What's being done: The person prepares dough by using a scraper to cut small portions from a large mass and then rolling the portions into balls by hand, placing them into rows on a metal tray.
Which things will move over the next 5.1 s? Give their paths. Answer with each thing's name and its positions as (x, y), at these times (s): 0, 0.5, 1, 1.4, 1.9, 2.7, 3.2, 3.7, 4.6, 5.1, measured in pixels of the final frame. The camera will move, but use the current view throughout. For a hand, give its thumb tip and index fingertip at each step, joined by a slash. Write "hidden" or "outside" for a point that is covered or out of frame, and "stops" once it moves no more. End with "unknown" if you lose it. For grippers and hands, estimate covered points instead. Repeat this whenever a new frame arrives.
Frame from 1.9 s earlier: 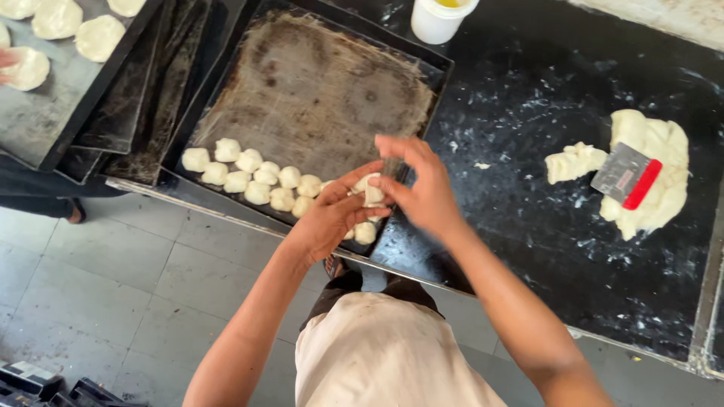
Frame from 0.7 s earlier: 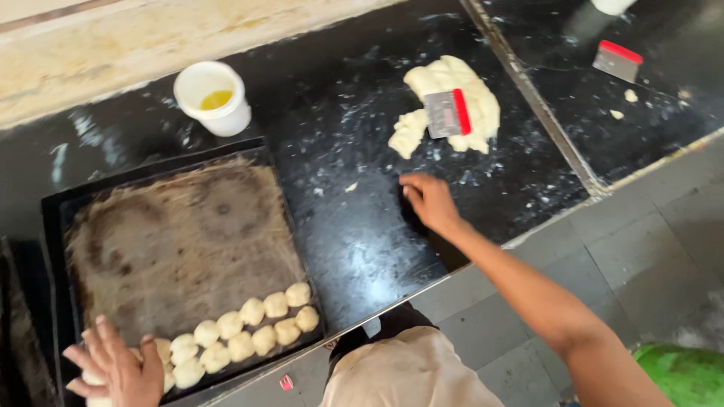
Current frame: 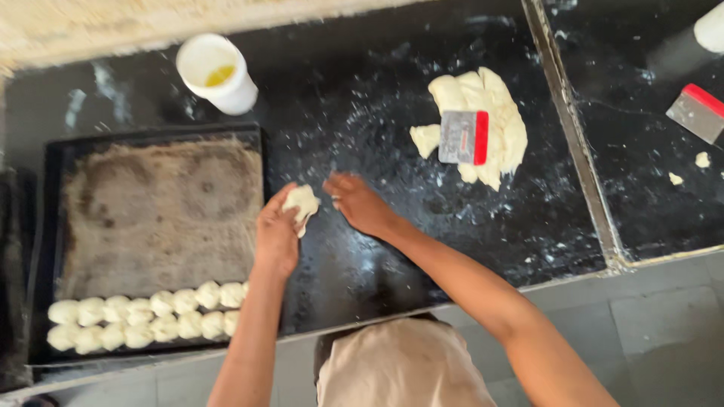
small dough piece: (301, 205) (296, 192) (326, 207) (309, 205) (289, 234) (234, 228) (222, 266) (215, 265) (254, 247) (254, 247)
small dough piece: (425, 139) (425, 139) (425, 139) (425, 139) (425, 139) (425, 139) (425, 139) (425, 139) (339, 148) (375, 186)
left hand: (299, 206)/(297, 183) (292, 196)/(289, 180) (307, 216)/(323, 205) (308, 215)/(313, 188) (297, 228)/(305, 209) (249, 224)/(239, 203) (240, 267)/(252, 236) (216, 247)/(209, 230) (326, 181)/(325, 162) (362, 200)/(348, 169)
right hand: (334, 201)/(321, 182) (306, 224)/(301, 212) (333, 206)/(324, 194) (335, 204)/(330, 193) (315, 218)/(303, 209) (291, 265)/(289, 250) (247, 252)/(235, 229) (234, 264)/(221, 242) (361, 169)/(344, 148) (372, 182)/(366, 171)

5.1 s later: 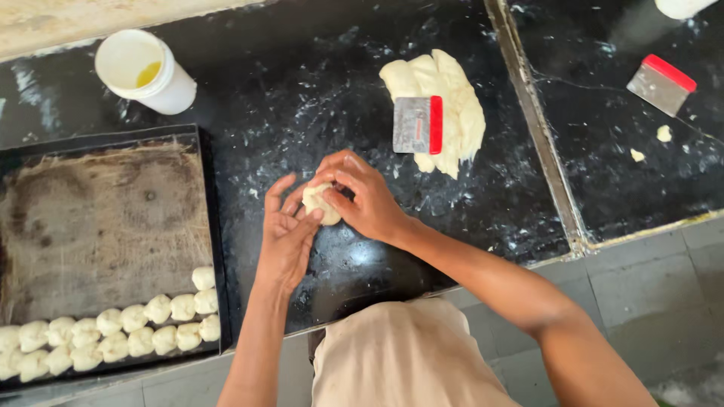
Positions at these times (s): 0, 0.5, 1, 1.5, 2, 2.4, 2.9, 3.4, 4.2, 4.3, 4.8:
metal dough scraper with red handle: (417, 124) (417, 124) (417, 124) (417, 124) (417, 124) (417, 124) (417, 124) (417, 124) (417, 124) (417, 124) (486, 89)
small dough piece: (321, 203) (304, 218) (285, 223) (258, 220) (223, 235) (195, 257) (166, 309) (210, 274) (190, 289) stops
left hand: (315, 214)/(296, 182) (308, 225)/(302, 191) (303, 236)/(296, 213) (255, 227)/(255, 219) (235, 233)/(235, 218) (202, 258)/(189, 232) (191, 297)/(196, 273) (223, 275)/(216, 255) (265, 224)/(256, 197) (271, 218)/(264, 192) (406, 107)/(404, 79)
right hand: (322, 195)/(314, 184) (314, 217)/(305, 207) (302, 215)/(293, 199) (293, 223)/(278, 195) (260, 258)/(257, 251) (288, 254)/(273, 233) (181, 311)/(161, 268) (281, 243)/(280, 223) (395, 150)/(374, 117) (404, 144)/(385, 110) (468, 115)/(472, 92)

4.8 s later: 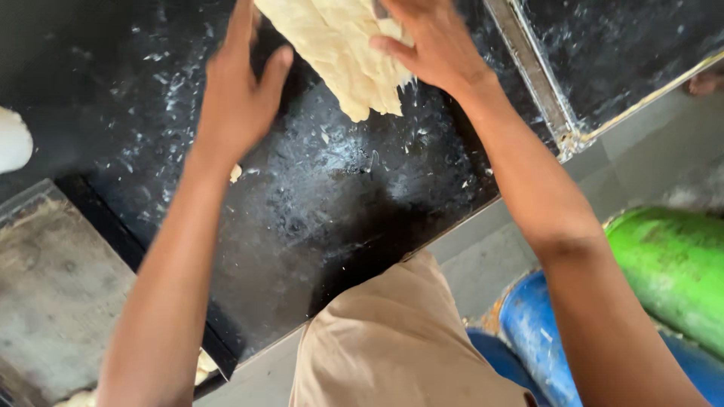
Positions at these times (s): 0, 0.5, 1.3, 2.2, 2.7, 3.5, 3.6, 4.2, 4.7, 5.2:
metal dough scraper with red handle: (382, 8) (387, 21) (397, 45) (397, 45) outside (87, 368) (68, 326) (196, 233) (260, 209) (301, 130)
small dough piece: hidden hidden hidden hidden hidden (225, 258) (210, 246) (202, 280) (174, 291) (185, 194)
left hand: (279, 59)/(255, 16) (305, 78)/(294, 55) (271, 260)/(253, 241) (216, 275)/(204, 260) (213, 277)/(188, 258) (216, 255)/(193, 246) (219, 255)/(199, 245) (195, 279)/(180, 266) (161, 291)/(151, 276) (192, 195)/(173, 175)
right hand: (377, 36)/outside (337, 75)/(347, 54) (350, 192)/(306, 190) (240, 301)/(226, 252) outside (172, 265)/(163, 228) (179, 254)/(174, 218) (241, 191)/(242, 152) (281, 153)/(278, 112) (310, 86)/(331, 13)

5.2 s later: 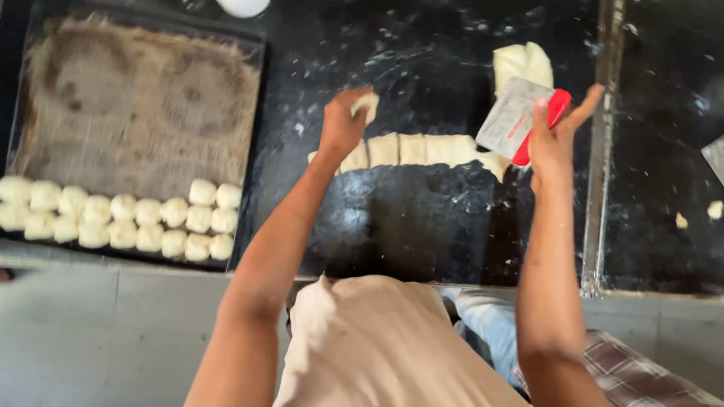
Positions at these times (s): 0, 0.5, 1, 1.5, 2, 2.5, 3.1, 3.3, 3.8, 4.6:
metal dough scraper with red handle: (521, 122) (499, 98) stops
small dough piece: (365, 106) (269, 168) (264, 185) (248, 173) (269, 167) (256, 155) (220, 181) (200, 192) (233, 152) (205, 159)
left hand: (367, 111)/(375, 90) (274, 184)/(269, 161) (246, 200)/(242, 170) (228, 188)/(237, 162) (247, 186)/(250, 160) (257, 168)/(245, 153) (199, 193)/(199, 166) (186, 218)/(180, 176) (165, 137)/(154, 117) (297, 165)/(301, 138)
right hand: (528, 109)/(574, 87) (245, 232)/(197, 167) (245, 190)/(232, 166) (227, 178)/(216, 163) (264, 166)/(262, 143) (337, 183)/(330, 181) (223, 211)/(194, 212) (179, 212)/(153, 185) (218, 148)/(206, 130) (344, 146)/(343, 110)

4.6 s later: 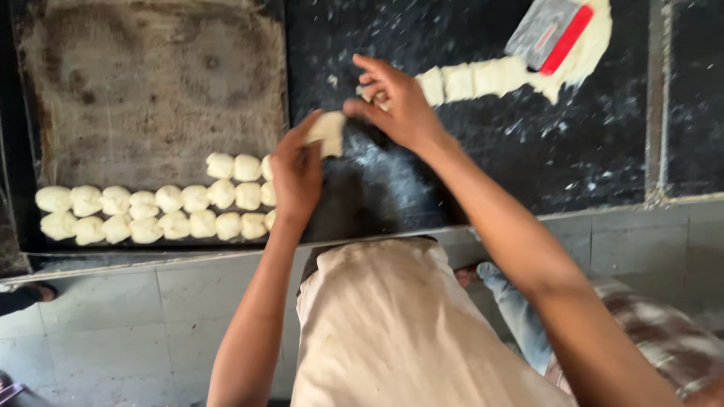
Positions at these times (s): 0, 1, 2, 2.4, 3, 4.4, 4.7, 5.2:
small dough piece: (327, 132) (368, 128) (208, 205) (217, 216) (146, 139) (165, 161) stops
small dough piece: (373, 95) (373, 95) (373, 95) (373, 95) (373, 95) (316, 126) (296, 148) (235, 186)
left hand: (320, 143)/(317, 112) (359, 144)/(351, 120) (236, 208)/(218, 196) (224, 212)/(215, 202) (131, 208)/(78, 164) (320, 142)/(317, 114) (315, 157)/(300, 134) (246, 196)/(240, 154)
right hand: (361, 110)/(353, 70) (457, 154)/(447, 144) (306, 242)/(305, 235) (250, 201)/(232, 190) (192, 144)/(178, 119) (335, 158)/(327, 136) (316, 144)/(303, 126) (237, 186)/(213, 156)

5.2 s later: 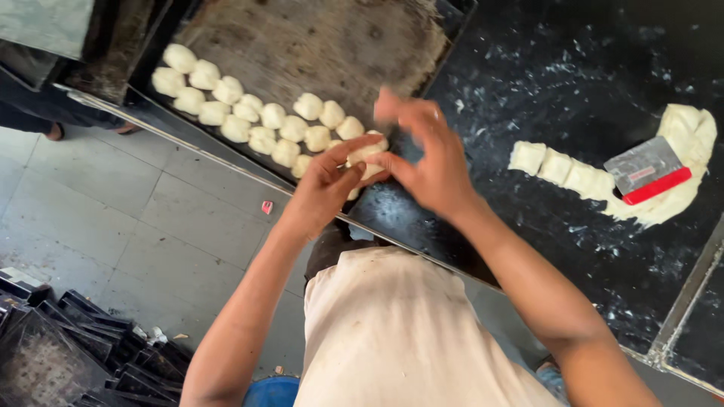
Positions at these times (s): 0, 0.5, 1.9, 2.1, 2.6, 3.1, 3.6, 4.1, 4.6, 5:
small dough piece: (368, 158) (300, 86) (298, 102) stops
small dough piece: (527, 157) (527, 157) (492, 169) (489, 187) (398, 160) (319, 152) (284, 151) (285, 96) (313, 113) (313, 113)
small dough piece: (555, 167) (555, 167) (555, 167) (555, 167) (555, 167) (555, 167) (555, 167) (555, 167) (576, 179) (541, 172)
left hand: (358, 172)/(375, 138) (273, 91)/(248, 56) (461, 180)/(475, 152) (459, 194)/(478, 180) (388, 171)/(395, 145) (321, 158)/(314, 125) (294, 147)/(305, 113) (273, 102)/(286, 81) (471, 178)/(494, 152) (500, 177)/(505, 155)
right hand: (371, 160)/(373, 126) (302, 94)/(305, 61) (502, 247)/(497, 245) (478, 230)/(479, 210) (401, 191)/(395, 182) (341, 180)/(327, 170) (292, 160)/(290, 107) (360, 148)/(359, 126) (560, 182)/(563, 160) (627, 212)/(654, 208)

